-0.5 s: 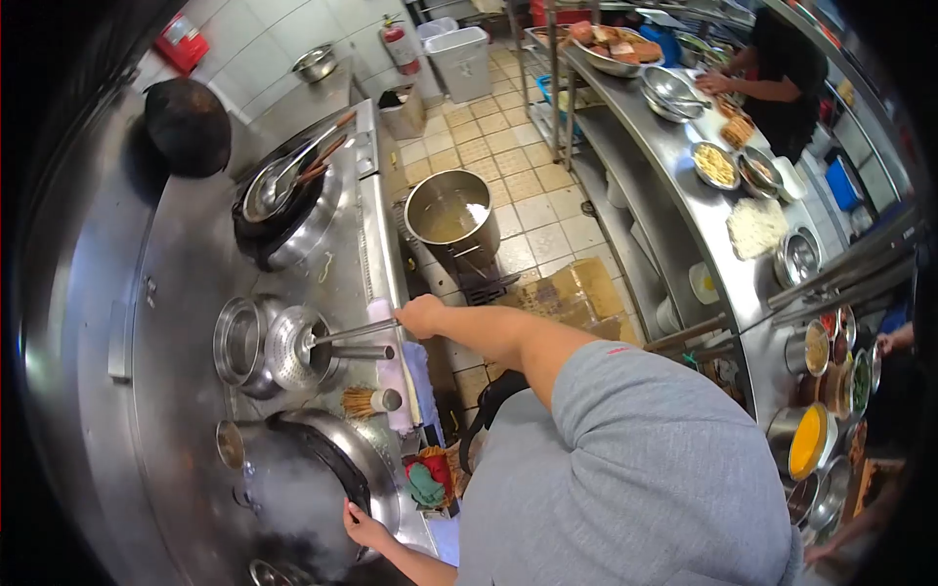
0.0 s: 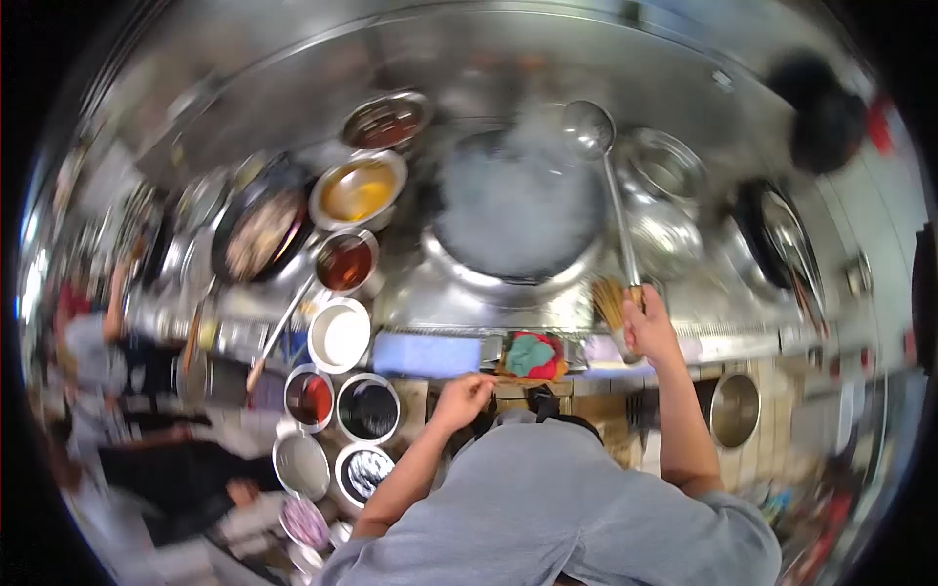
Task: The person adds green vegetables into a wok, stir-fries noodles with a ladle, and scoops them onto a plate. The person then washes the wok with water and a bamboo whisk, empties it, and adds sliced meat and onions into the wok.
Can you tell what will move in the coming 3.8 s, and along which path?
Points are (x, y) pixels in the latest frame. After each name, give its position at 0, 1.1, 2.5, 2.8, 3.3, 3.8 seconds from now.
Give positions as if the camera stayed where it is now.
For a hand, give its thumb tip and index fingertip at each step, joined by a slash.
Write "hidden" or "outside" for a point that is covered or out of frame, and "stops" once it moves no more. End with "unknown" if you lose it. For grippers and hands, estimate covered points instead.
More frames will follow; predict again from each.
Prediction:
long metal ladle with wooden handle: (614, 205) (490, 225) (541, 215) (578, 243) (579, 268) (579, 268)
left hand: (489, 385)/(491, 381) (467, 465)/(463, 466) (546, 537)/(545, 539) (543, 551)/(541, 549) outside outside
right hand: (623, 302)/(623, 293) (540, 267)/(518, 262) (584, 263)/(572, 233) (601, 285)/(591, 264) (426, 504)/(418, 478) (291, 527)/(275, 509)

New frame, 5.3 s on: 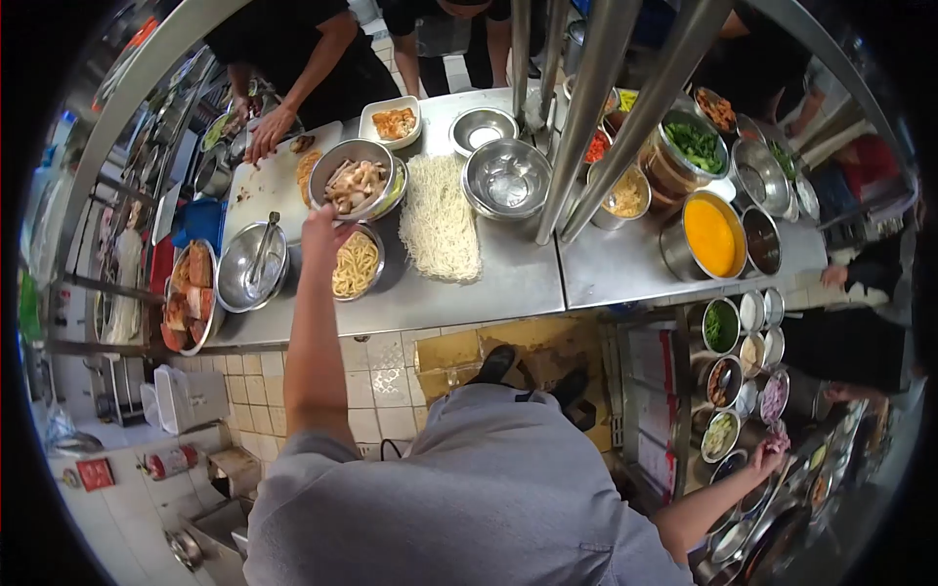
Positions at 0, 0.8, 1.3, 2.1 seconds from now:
steel bowl of sliced meat: (352, 180) (593, 517) (617, 561) outside
handful of chopped red onion: (777, 438) outside outside outside
left hand: (333, 205)/(338, 205) (593, 505)/(598, 507) (618, 557)/(621, 557) outside
right hand: (784, 441)/(783, 437) outside outside outside

